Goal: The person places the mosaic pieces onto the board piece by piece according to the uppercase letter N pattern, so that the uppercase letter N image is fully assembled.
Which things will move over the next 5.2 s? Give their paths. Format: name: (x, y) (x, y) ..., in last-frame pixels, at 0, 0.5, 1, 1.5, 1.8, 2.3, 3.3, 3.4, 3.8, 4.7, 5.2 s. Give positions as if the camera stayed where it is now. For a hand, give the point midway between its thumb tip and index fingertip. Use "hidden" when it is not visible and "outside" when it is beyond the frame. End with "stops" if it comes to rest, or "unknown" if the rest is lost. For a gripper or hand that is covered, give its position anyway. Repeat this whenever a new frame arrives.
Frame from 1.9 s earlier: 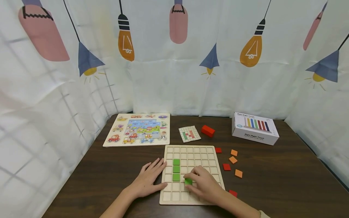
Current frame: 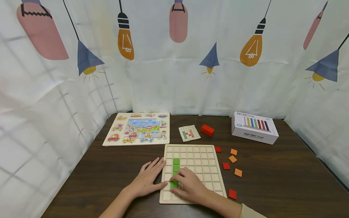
right hand: (164, 188) (166, 189) (167, 188) (167, 189) (171, 188) (184, 178) (209, 154) (210, 153) (212, 151) stops

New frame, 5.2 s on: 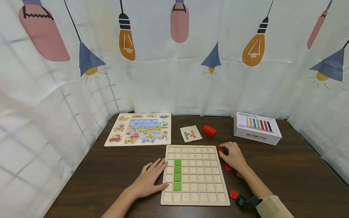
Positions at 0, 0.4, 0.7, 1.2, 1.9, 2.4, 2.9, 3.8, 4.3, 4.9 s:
red square tile: (221, 149) (217, 149) (215, 151) (205, 157) (191, 166) (185, 170) stops
right hand: (215, 151) (211, 151) (208, 153) (198, 160) (184, 169) (178, 172) (179, 173) (183, 171) (190, 170) (204, 168)

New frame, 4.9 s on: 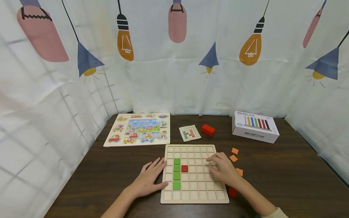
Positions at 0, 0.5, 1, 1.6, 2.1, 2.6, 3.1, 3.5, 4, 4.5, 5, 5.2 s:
red square tile: (227, 165) (227, 165) (227, 165) (227, 165) (227, 164) (220, 164) (208, 166) (201, 169) (194, 174) stops
right hand: (203, 166) (215, 167) (220, 168) (221, 168) (220, 167) (213, 167) (201, 169) (193, 173) (186, 177) (184, 179) stops

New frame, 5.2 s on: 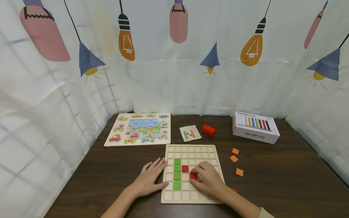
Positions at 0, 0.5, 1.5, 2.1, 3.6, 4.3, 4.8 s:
red square tile: (235, 190) (235, 190) hidden hidden (234, 192) (233, 186) (228, 180)
right hand: (185, 180) (185, 179) (197, 179) (211, 180) (225, 194) (225, 189) (221, 183)

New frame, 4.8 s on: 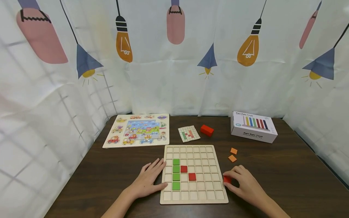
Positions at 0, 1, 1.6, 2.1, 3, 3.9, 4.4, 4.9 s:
red square tile: (227, 179) (210, 180) (203, 183) stops
right hand: (220, 183) (203, 184) (195, 187) (193, 189) (194, 188) (199, 181) (207, 172) (218, 161)

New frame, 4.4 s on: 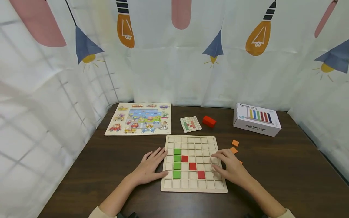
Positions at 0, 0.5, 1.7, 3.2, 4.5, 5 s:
orange square tile: (234, 150) hidden (233, 149) (233, 149) (218, 154) (209, 160)
right hand: (208, 164) (219, 153) (229, 150) (228, 150) (211, 157) (203, 164)

